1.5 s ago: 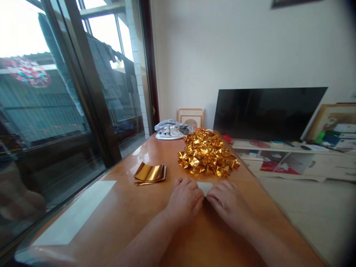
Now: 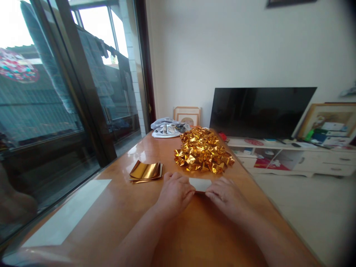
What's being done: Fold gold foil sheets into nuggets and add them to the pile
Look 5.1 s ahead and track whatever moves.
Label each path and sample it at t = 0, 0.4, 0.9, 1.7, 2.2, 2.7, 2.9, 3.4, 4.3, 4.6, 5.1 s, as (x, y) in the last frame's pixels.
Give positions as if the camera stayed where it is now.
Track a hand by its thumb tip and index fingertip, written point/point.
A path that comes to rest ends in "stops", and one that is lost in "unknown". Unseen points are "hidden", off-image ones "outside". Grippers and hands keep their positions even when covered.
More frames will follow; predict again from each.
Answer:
gold foil sheet with white back: (200, 185) (203, 181) (199, 183) (187, 175) (198, 182) (197, 185) stops
left hand: (195, 191)/(196, 196) (187, 185)/(187, 190) (199, 188)/(196, 194) (184, 177)/(183, 178) (194, 197)/(198, 199) (196, 202)/(200, 202) (193, 200)/(196, 201) (188, 194)/(188, 197) (187, 197)/(188, 200) stops
right hand: (208, 194)/(208, 198) (212, 188)/(213, 193) (203, 194)/(201, 197) (210, 189)/(210, 192) (210, 191)/(209, 190) (209, 200)/(208, 205) (209, 200)/(208, 203) (208, 195)/(208, 196) stops

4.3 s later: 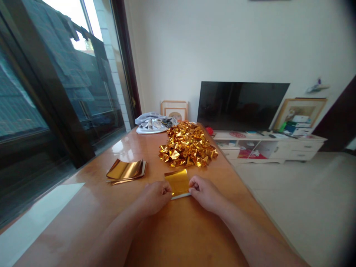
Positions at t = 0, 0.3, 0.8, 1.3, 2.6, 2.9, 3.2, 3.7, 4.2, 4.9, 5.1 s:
left hand: (169, 195)/(170, 198) (169, 195)/(170, 198) (168, 197)/(171, 198) (169, 195)/(173, 192) (177, 199)/(183, 201) (177, 198)/(183, 200) (174, 198)/(185, 200) (170, 197)/(182, 200) (166, 200)/(178, 200) stops
right hand: (192, 190)/(191, 189) (193, 191)/(192, 190) (193, 191)/(193, 190) (193, 193)/(193, 190) (199, 207)/(190, 199) unknown

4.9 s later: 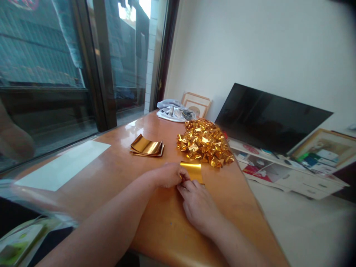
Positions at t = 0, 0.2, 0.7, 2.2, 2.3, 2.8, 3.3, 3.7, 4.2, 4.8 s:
gold foil sheet with white back: (191, 173) (192, 173) (192, 173) (198, 171) (199, 170) (198, 162) (199, 163) (204, 165) (205, 168) (198, 182)
left hand: (178, 182)/(189, 184) (179, 183)/(189, 186) (178, 182)/(189, 187) (184, 173)/(190, 173) (187, 167)/(188, 164) (198, 168)/(194, 169) (195, 167)/(194, 165) (198, 168)/(197, 165) (191, 166)/(188, 166) (184, 176)/(187, 177)
right hand: (186, 198)/(177, 189) (188, 199)/(178, 190) (203, 199)/(195, 197) (207, 181)/(206, 184) (208, 178)/(208, 181) (202, 178)/(203, 180) (204, 175)/(202, 181) (201, 178)/(198, 177) (202, 184)/(200, 183) (206, 185)/(205, 184)

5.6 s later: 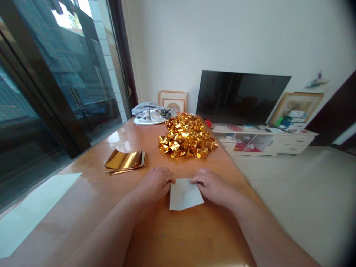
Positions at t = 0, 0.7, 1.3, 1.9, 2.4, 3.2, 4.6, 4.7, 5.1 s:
gold foil sheet with white back: (186, 194) (183, 175) (183, 171) (182, 172) (182, 172) (183, 171) (183, 172) stops
left hand: (169, 183)/(175, 185) (173, 184)/(170, 187) (174, 179)/(166, 185) (174, 179)/(166, 184) (173, 180)/(172, 175) (178, 184)/(187, 185) (176, 184)/(189, 185) (175, 184)/(188, 185) (166, 184)/(177, 187)
right hand: (196, 185)/(190, 185) (194, 181)/(198, 186) (193, 178)/(200, 184) (193, 178)/(199, 184) (193, 178)/(198, 182) (192, 178)/(198, 179) (196, 189)/(188, 188) (196, 190)/(188, 189) (198, 192)/(188, 188)

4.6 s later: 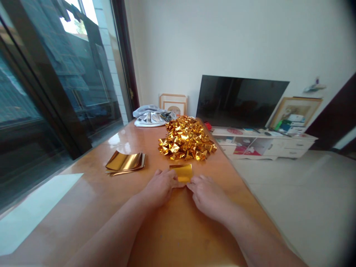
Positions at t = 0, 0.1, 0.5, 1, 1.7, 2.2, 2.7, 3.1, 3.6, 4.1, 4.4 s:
gold foil sheet with white back: (182, 174) (181, 174) (180, 176) (180, 176) (182, 174) (184, 173) (183, 173) (183, 176) (183, 175) (182, 185) (182, 187)
left hand: (175, 186)/(188, 187) (174, 186)/(186, 187) (165, 186)/(176, 189) (161, 184)/(171, 188) (173, 190)/(182, 191) (173, 189)/(183, 188) (177, 185)/(182, 187) (178, 186)/(183, 177) (181, 179)/(181, 171) (179, 170)/(179, 172) (178, 169)/(179, 173)
right hand: (194, 191)/(187, 190) (195, 192)/(187, 191) (196, 194)/(186, 190) (196, 194)/(186, 190) (197, 195)/(188, 191) (201, 188)/(198, 191) (194, 182)/(192, 184) (194, 175)/(194, 179) (196, 170)/(196, 175) (197, 165)/(193, 172) (192, 171)/(189, 169)

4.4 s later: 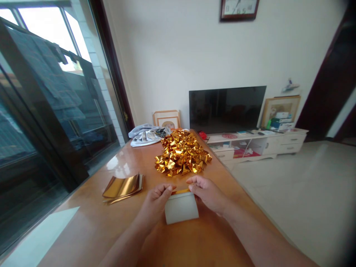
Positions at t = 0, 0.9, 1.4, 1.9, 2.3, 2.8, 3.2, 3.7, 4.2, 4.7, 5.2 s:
gold foil sheet with white back: (181, 206) (185, 215) (187, 214) (187, 215) (185, 213) (185, 210) (180, 208) (182, 203) stops
left hand: (174, 187)/(177, 190) (172, 204)/(178, 204) (174, 212)/(178, 215) (175, 212)/(178, 218) (184, 235)/(181, 208) (182, 221)/(180, 209) (185, 223)/(179, 209) (179, 205)/(178, 207) (176, 205)/(177, 204) (175, 202)/(176, 210) (175, 205)/(174, 214)
right hand: (189, 187)/(187, 185) (192, 194)/(189, 189) (192, 193)/(189, 187) (199, 203)/(196, 203) (201, 224)/(196, 208) (206, 225)/(192, 207) (194, 211)/(195, 217) (195, 201)/(195, 200) (194, 223)/(190, 212) (192, 222)/(190, 209) (191, 220)/(189, 205)

